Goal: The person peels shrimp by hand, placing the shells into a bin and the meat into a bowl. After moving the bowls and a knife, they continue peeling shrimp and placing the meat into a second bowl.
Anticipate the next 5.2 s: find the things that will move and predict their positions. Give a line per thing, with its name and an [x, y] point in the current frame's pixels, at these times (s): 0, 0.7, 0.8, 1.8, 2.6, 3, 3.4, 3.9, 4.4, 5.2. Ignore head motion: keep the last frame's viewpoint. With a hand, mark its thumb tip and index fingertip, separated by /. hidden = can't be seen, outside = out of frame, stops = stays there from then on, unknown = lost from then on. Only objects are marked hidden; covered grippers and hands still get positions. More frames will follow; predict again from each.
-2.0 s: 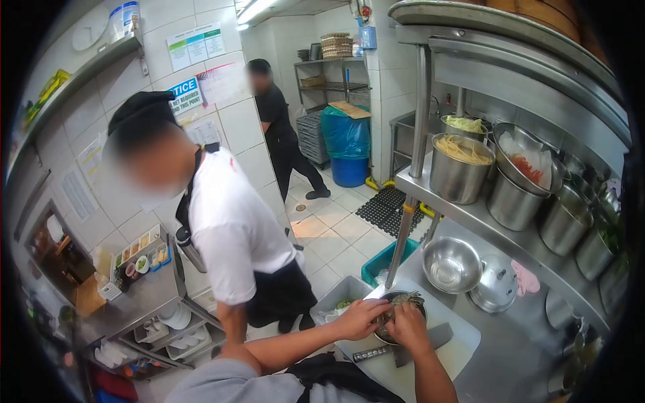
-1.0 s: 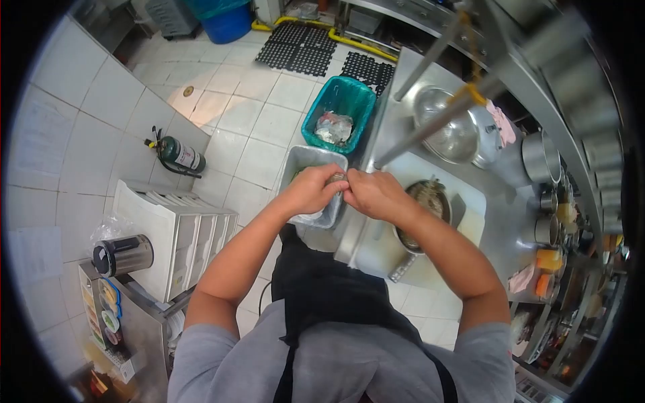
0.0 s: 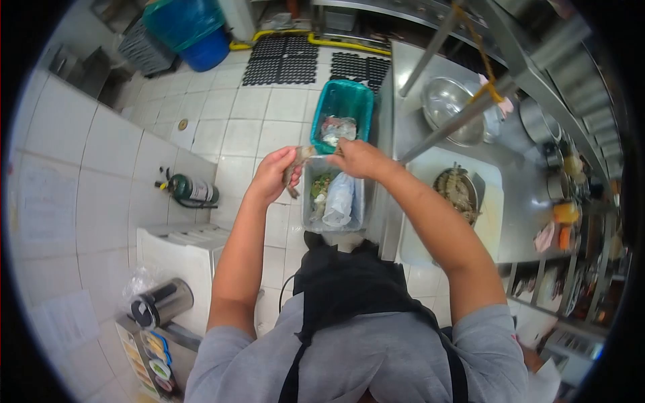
raw shrimp: [294, 169] [453, 184] [469, 187] hidden hidden hidden hidden hidden hidden hidden
raw shrimp: hidden hidden hidden [410, 197] [323, 182] [410, 185] [458, 185] hidden hidden hidden
raw shrimp: hidden hidden hidden hidden hidden hidden hidden [482, 223] [399, 185] [368, 182]
left hand: [293, 152]/[303, 154] [453, 192]/[460, 178] [465, 196]/[475, 183] [416, 202]/[413, 199] [329, 190]/[320, 186] [415, 192]/[412, 182] [456, 212]/[467, 199] [460, 222]/[470, 208] [407, 191]/[402, 196] [371, 192]/[366, 182]
right hand: [331, 158]/[343, 154] [467, 209]/[472, 198] [468, 210]/[473, 198] [421, 210]/[427, 202] [358, 195]/[358, 187] [474, 213]/[473, 198] [469, 235]/[469, 220] [484, 237]/[481, 225] [411, 200]/[416, 185] [374, 190]/[380, 185]

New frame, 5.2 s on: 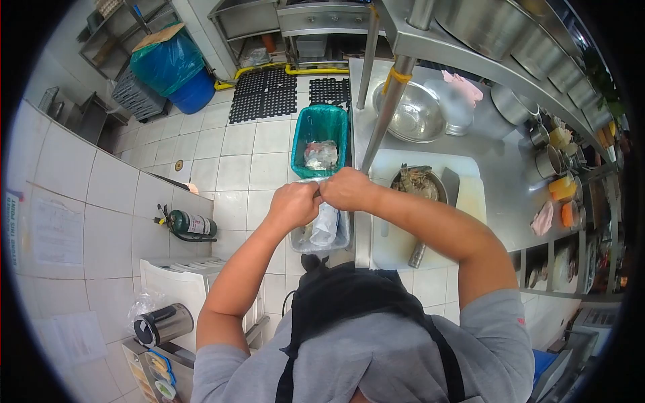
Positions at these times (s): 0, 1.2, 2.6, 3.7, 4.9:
raw shrimp: [319, 191] [409, 193] hidden hidden hidden
raw shrimp: hidden [420, 180] [316, 196] [433, 187] hidden
left hand: [320, 199]/[316, 192] [407, 213]/[417, 197] [316, 200]/[314, 191] [428, 199]/[436, 190] [407, 214]/[412, 208]
right hand: [328, 199]/[334, 193] [428, 179]/[429, 173] [323, 203]/[330, 199] [443, 206]/[438, 192] [425, 238]/[427, 222]

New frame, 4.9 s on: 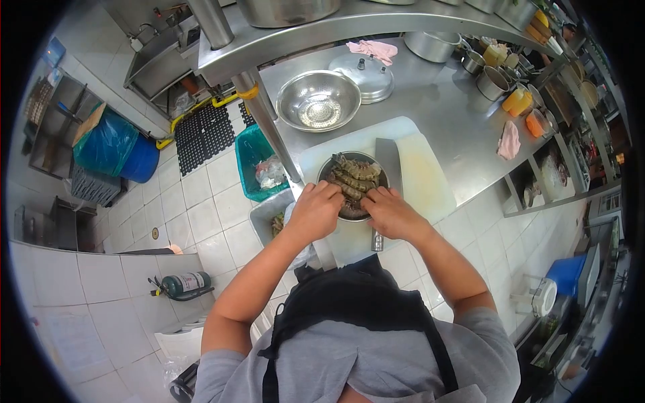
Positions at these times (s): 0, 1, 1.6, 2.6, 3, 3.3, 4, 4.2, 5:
raw shrimp: hidden [333, 190] [310, 194] [229, 235] [322, 193] [352, 194] hidden hidden hidden
raw shrimp: hidden hidden hidden hidden hidden hidden [339, 177] [333, 180] [311, 187]
left hand: [338, 208]/[340, 201] [311, 185]/[310, 180] [317, 198]/[313, 191] [236, 238]/[229, 235] [323, 200]/[319, 189] [350, 209]/[355, 186] [336, 189]/[331, 173] [329, 185]/[323, 171] [315, 192]/[313, 180]
right hand: [370, 221]/[366, 205] [343, 204]/[339, 185] [323, 204]/[324, 191] [257, 216]/[253, 199] [370, 169]/[369, 159] [382, 201]/[384, 194] [355, 194]/[348, 190] [358, 201]/[347, 193] [322, 196]/[323, 180]

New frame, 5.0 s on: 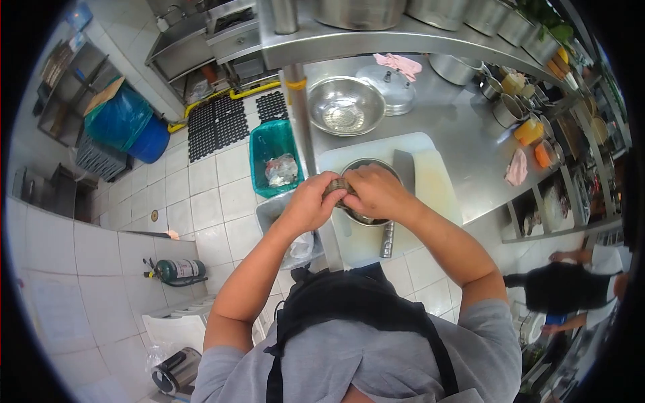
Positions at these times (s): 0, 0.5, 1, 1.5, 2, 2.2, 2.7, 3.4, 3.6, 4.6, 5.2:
raw shrimp: [337, 186] [263, 218] [252, 210] [373, 183] hidden hidden hidden hidden hidden hidden hidden
raw shrimp: hidden hidden hidden hidden hidden hidden [398, 177] [363, 175] [363, 181] [286, 209] [286, 226]
left hand: [341, 191]/[339, 180] [273, 225]/[266, 219] [261, 217]/[253, 210] [378, 189]/[373, 171] [356, 210]/[350, 215] [357, 212]/[352, 216] [348, 212]/[341, 217] [372, 188]/[369, 183] [366, 189]/[356, 177] [293, 210]/[289, 206] [288, 234]/[281, 234]
right hand: [346, 196]/[349, 181] [278, 220]/[281, 217] [308, 192]/[306, 170] [409, 169]/[406, 162] [399, 172]/[396, 161] [384, 181]/[380, 169] [406, 160]/[404, 157] [391, 192]/[387, 186] [389, 184]/[387, 160] [300, 212]/[303, 204] [298, 212]/[301, 205]

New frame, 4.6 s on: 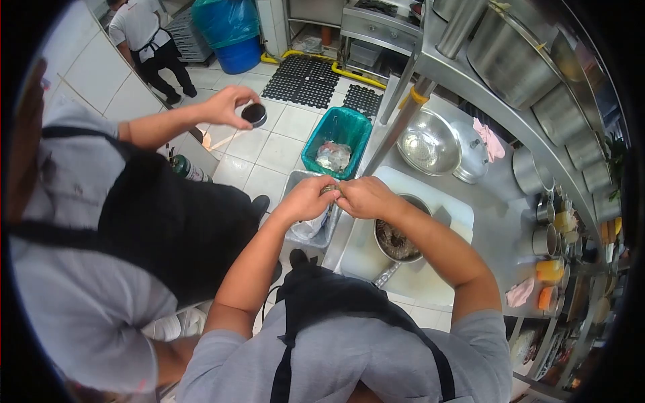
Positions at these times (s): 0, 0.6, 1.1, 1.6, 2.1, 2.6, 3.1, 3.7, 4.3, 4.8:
raw shrimp: [331, 188] [318, 202] [332, 205] [402, 222] hidden hidden hidden hidden hidden hidden
raw shrimp: hidden hidden hidden hidden hidden [406, 213] [431, 213] [342, 180] [312, 184] [310, 191]
left hand: [337, 194]/[335, 188] [316, 210]/[309, 205] [334, 215]/[329, 205] [397, 242]/[407, 228] [386, 246]/[391, 229] [384, 248]/[387, 228] [401, 224]/[403, 202] [348, 183]/[347, 180] [316, 190]/[315, 183] [308, 198]/[303, 196]
right hand: [340, 199]/[346, 195] [335, 199]/[342, 194] [401, 188]/[401, 175] [419, 213]/[422, 207] [399, 221]/[409, 213] [406, 224]/[412, 215] [427, 222]/[432, 211] [352, 193]/[359, 186] [325, 192]/[330, 187] [322, 197]/[325, 197]

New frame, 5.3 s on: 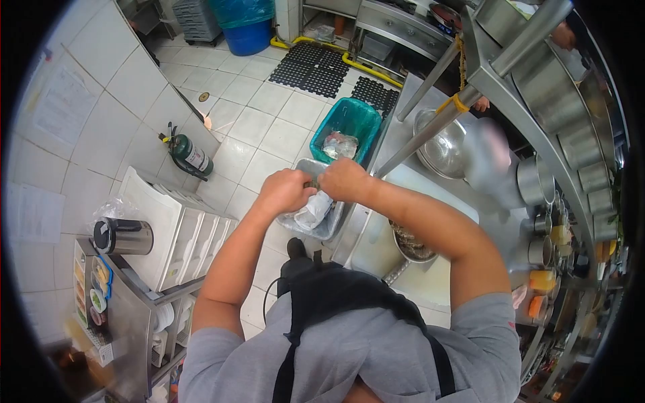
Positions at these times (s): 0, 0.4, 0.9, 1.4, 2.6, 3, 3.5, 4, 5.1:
raw shrimp: [313, 183] [294, 179] [396, 197] [431, 219] hidden hidden hidden hidden hidden
raw shrimp: hidden hidden hidden hidden [426, 214] [429, 208] [444, 226] [409, 201] [321, 168]
left hand: [311, 190]/[304, 187] [298, 180]/[298, 180] [395, 205]/[397, 193] [432, 219]/[431, 211] [422, 262]/[440, 242] [418, 257]/[430, 240] [438, 244]/[437, 239] [394, 201]/[394, 192] [315, 175]/[312, 167]
right hand: [331, 185]/[335, 186] [332, 164]/[333, 148] [451, 209]/[452, 200] [446, 243]/[450, 239] [429, 223]/[433, 219] [435, 218]/[441, 209] [456, 238]/[455, 233] [428, 211]/[441, 197] [340, 176]/[342, 171]

